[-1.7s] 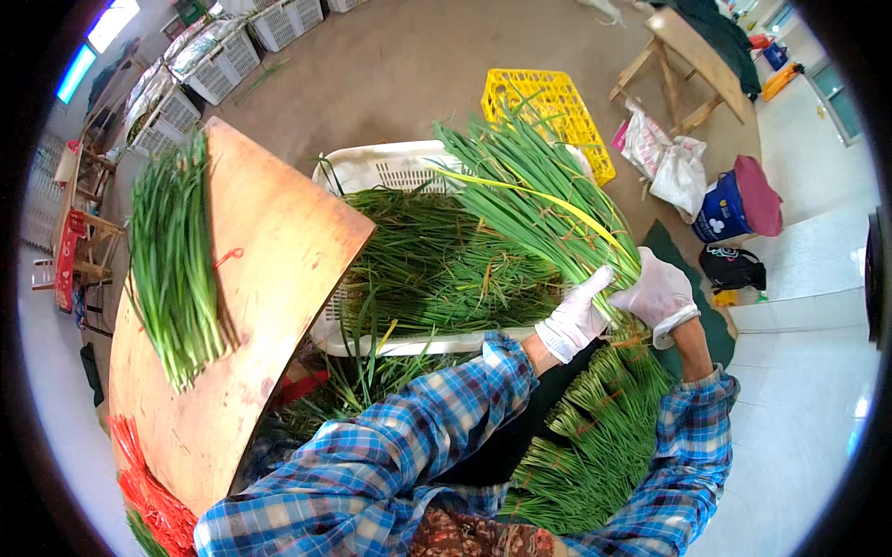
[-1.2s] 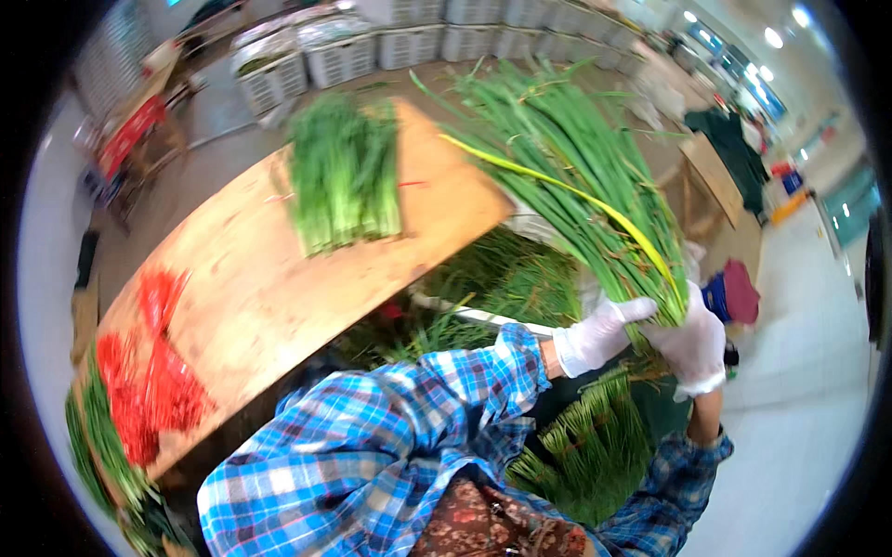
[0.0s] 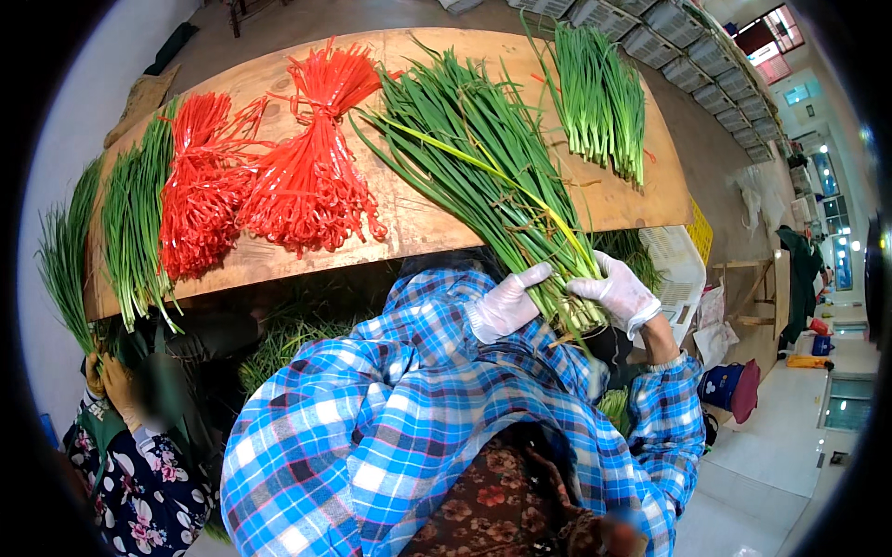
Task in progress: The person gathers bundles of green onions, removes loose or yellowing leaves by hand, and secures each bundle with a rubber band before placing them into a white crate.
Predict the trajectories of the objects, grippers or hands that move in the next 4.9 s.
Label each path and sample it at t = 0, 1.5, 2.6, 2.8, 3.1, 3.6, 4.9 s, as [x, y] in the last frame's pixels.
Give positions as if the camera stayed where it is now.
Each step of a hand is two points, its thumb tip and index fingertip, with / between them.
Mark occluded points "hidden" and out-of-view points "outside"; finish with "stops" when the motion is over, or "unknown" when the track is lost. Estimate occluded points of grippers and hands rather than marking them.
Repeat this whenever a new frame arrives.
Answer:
long yellowed onion leaves: [495, 170] [459, 237] [526, 282] [463, 303] [513, 261] [671, 157] [708, 256]
left hand: [546, 265]/[572, 256] [538, 278]/[557, 245] [521, 233]/[547, 227] [514, 229]/[541, 231] [519, 243]/[536, 241] [476, 251]/[492, 270] [544, 232]/[573, 173]
right hand: [570, 286]/[570, 259] [522, 251]/[536, 239] [599, 238]/[593, 230] [557, 283]/[543, 243] [580, 232]/[575, 227] [620, 216]/[613, 214] [756, 268]/[750, 245]

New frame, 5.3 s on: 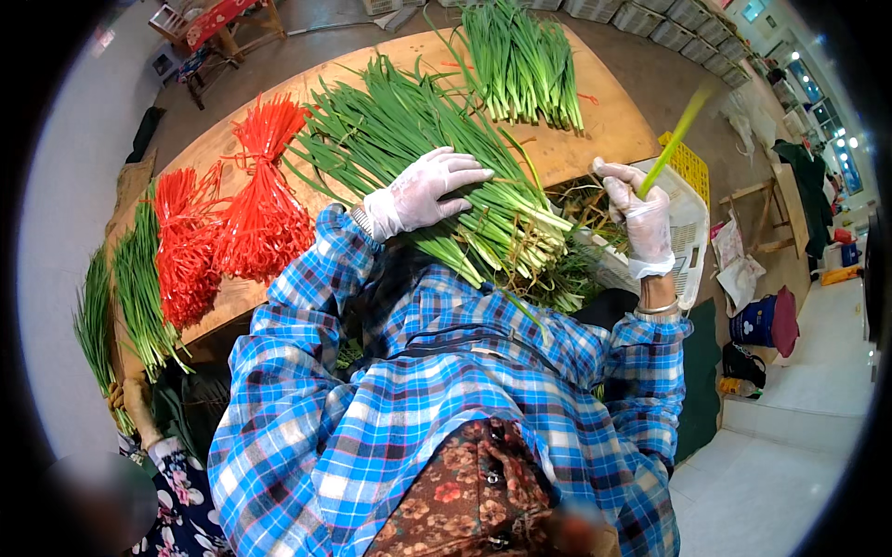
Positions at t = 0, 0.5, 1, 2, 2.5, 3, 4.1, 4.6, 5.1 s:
large bunch of green onions: [435, 160] [433, 158] [438, 160] [451, 164] [444, 163] [436, 163] [432, 160] [429, 172] [419, 173]
long yellowed onion leaves: [666, 153] [543, 177] [543, 184] [573, 177] [564, 174] [543, 203] [505, 210] [544, 183] [536, 176]
left hand: [466, 206]/[490, 172] [455, 211]/[474, 186] [454, 214]/[495, 175] [445, 226]/[485, 205] [440, 241]/[475, 207] [448, 235]/[469, 216] [442, 226]/[461, 207] [469, 274]/[454, 255] [470, 274]/[466, 273]
right hand: [605, 183]/[600, 168] [536, 219]/[545, 214] [539, 218]/[541, 216] [549, 205]/[552, 214] [540, 205]/[542, 201] [529, 245]/[526, 224] [493, 247]/[507, 225] [521, 218]/[514, 210] [518, 211]/[504, 197]

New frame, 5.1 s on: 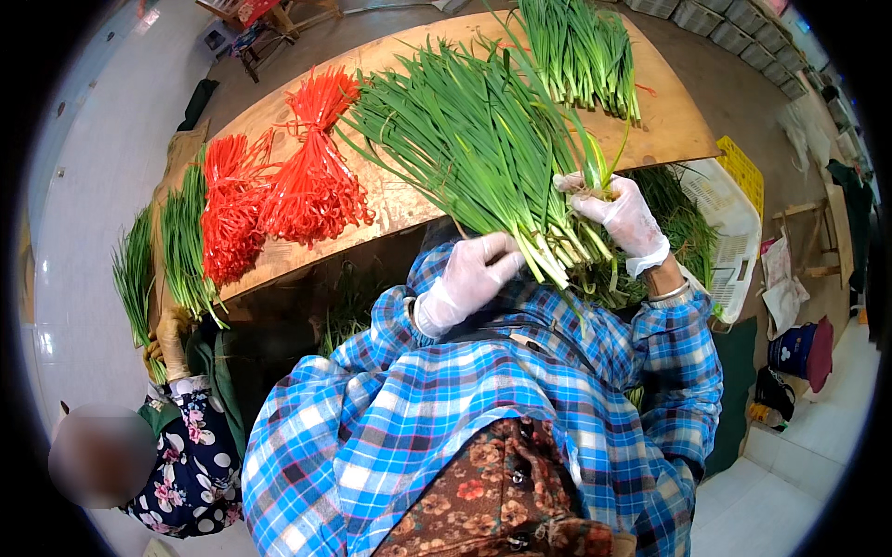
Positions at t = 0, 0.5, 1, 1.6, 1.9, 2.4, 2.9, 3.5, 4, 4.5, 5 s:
long yellowed onion leaves: [596, 164] [570, 187] [584, 171] [597, 163] [592, 163] [596, 167] [602, 171] [600, 171] [621, 165] [632, 175] [689, 259]
left hand: [520, 259]/[517, 257] [499, 224]/[506, 235] [488, 226]/[500, 235] [505, 247]/[506, 243] [507, 223]/[524, 192] [492, 216]/[514, 200] [478, 215]/[489, 202] [491, 224]/[498, 217] [476, 246]/[495, 222] [547, 168]/[565, 145] [544, 167]/[560, 154]
right hand: [575, 199]/[562, 183] [556, 234]/[562, 217] [557, 206]/[556, 202] [568, 193]/[562, 191] [561, 195]/[558, 192] [570, 193]/[559, 193] [574, 194]/[564, 193] [570, 194]/[561, 188] [599, 177]/[587, 173] [608, 184]/[591, 179] [724, 232]/[710, 229]

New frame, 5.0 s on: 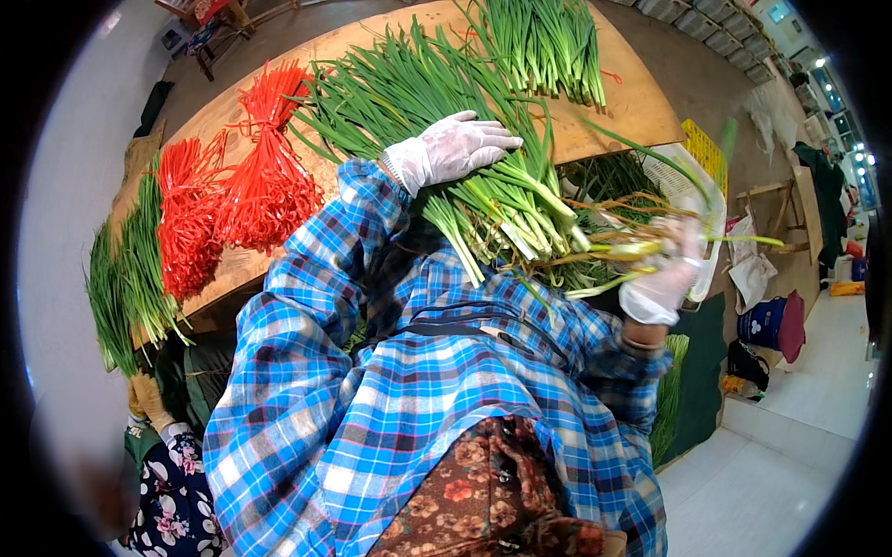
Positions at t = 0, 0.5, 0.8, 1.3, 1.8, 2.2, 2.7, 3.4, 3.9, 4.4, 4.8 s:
long yellowed onion leaves: [655, 244] [747, 358] [747, 322] hidden hidden hidden hidden hidden hidden hidden hidden
left hand: [502, 156]/[519, 142] [510, 156]/[523, 141] [501, 148]/[514, 136] [510, 150]/[516, 138] [518, 147]/[524, 136] [516, 144]/[519, 135] [515, 145]/[519, 134] [520, 145]/[526, 134] [508, 143]/[513, 132] [495, 144]/[504, 132] [487, 143]/[500, 131]
right hand: [690, 217]/[676, 213] [804, 369]/[810, 331] [796, 302]/[791, 286] [576, 254]/[572, 224] [657, 208]/[660, 188] [550, 284]/[560, 254] [612, 294]/[613, 287] [613, 288]/[617, 285] [602, 270]/[611, 259] [585, 262]/[616, 249] [614, 242]/[603, 238]

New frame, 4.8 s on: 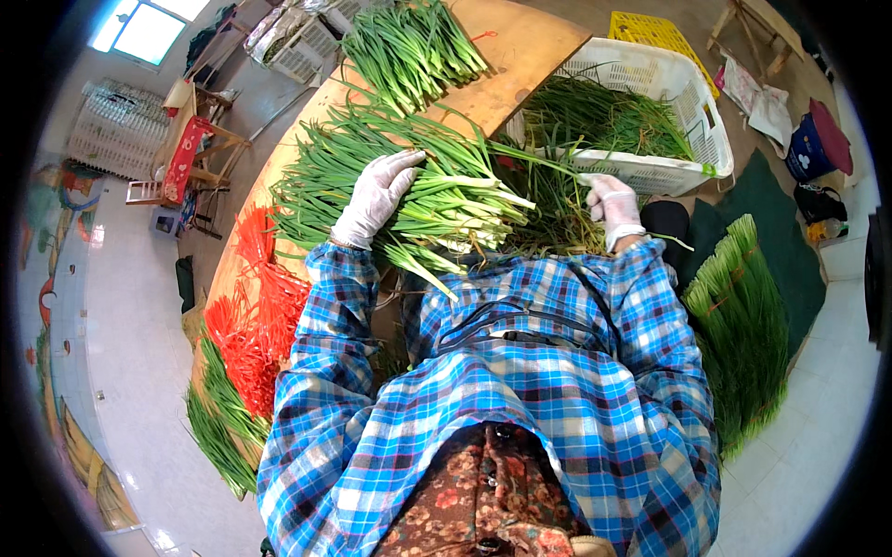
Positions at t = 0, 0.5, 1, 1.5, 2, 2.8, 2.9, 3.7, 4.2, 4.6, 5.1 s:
large bunch of green onions: [387, 188] [389, 187] [394, 193] [394, 193] [377, 205] [367, 193] stops
small bunch of green onions: hidden hidden hidden hidden hidden [359, 259] [358, 261] [372, 230] [374, 225] [375, 226] [370, 250]
single green onion stalk: [541, 162] [573, 136] hidden hidden hidden hidden hidden hidden hidden hidden hidden
left hand: [414, 175]/[420, 157] [398, 175]/[404, 156] [360, 179]/[367, 161] [405, 269]/[420, 281] [430, 254]/[448, 252] [408, 268]/[428, 259] [408, 268]/[428, 260] [446, 250]/[452, 257] [460, 256]/[461, 254] [458, 254]/[463, 257] [431, 266]/[446, 244]
right hand: [592, 176]/[581, 179] [643, 183]/[633, 171] [605, 237]/[606, 237] [505, 171]/[500, 146] [471, 195]/[466, 168] [446, 249]/[431, 238] [448, 254]/[434, 244] [431, 178]/[400, 142] [326, 190]/[332, 183] outside [518, 153]/[504, 142]

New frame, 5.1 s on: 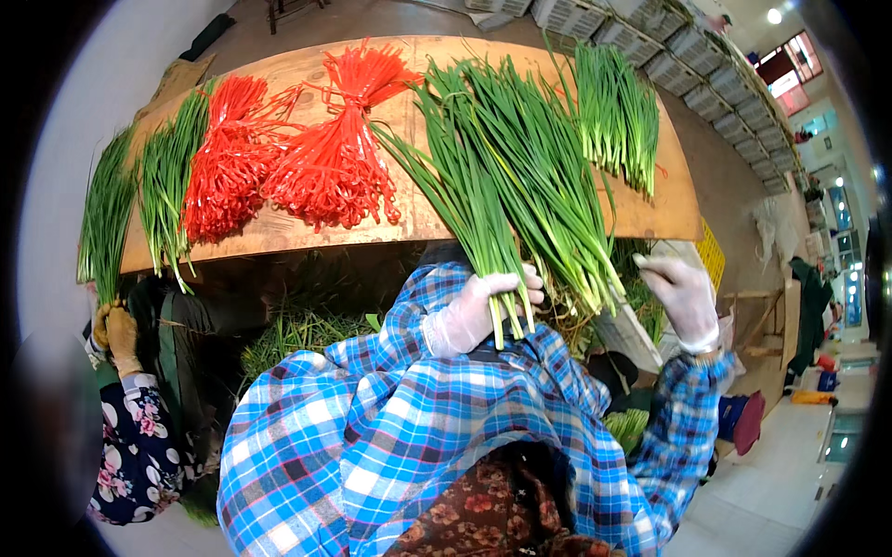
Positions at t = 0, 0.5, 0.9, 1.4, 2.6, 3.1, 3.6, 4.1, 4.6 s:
small bunch of green onions: [471, 209] [454, 199] [441, 203] [491, 206] [491, 200] [499, 205] [491, 206] [479, 200] [486, 205]
thin yellow-green leaf: hidden [556, 168] [663, 139] [661, 179] hidden hidden hidden hidden hidden
left hand: [513, 277]/[529, 269] [504, 264]/[522, 258] [471, 251]/[488, 251] [551, 250]/[561, 258] [537, 243]/[555, 248] [545, 240]/[560, 252] [532, 256]/[548, 248] [494, 240]/[526, 232] [519, 262]/[537, 263]
right hand: [645, 278]/[642, 262] [570, 214]/[579, 222] [646, 205]/[632, 201] [632, 276]/[620, 261] [592, 289]/[598, 287] [582, 309]/[582, 294] [628, 305]/[632, 292] [588, 369]/[595, 371] [590, 282]/[599, 281]

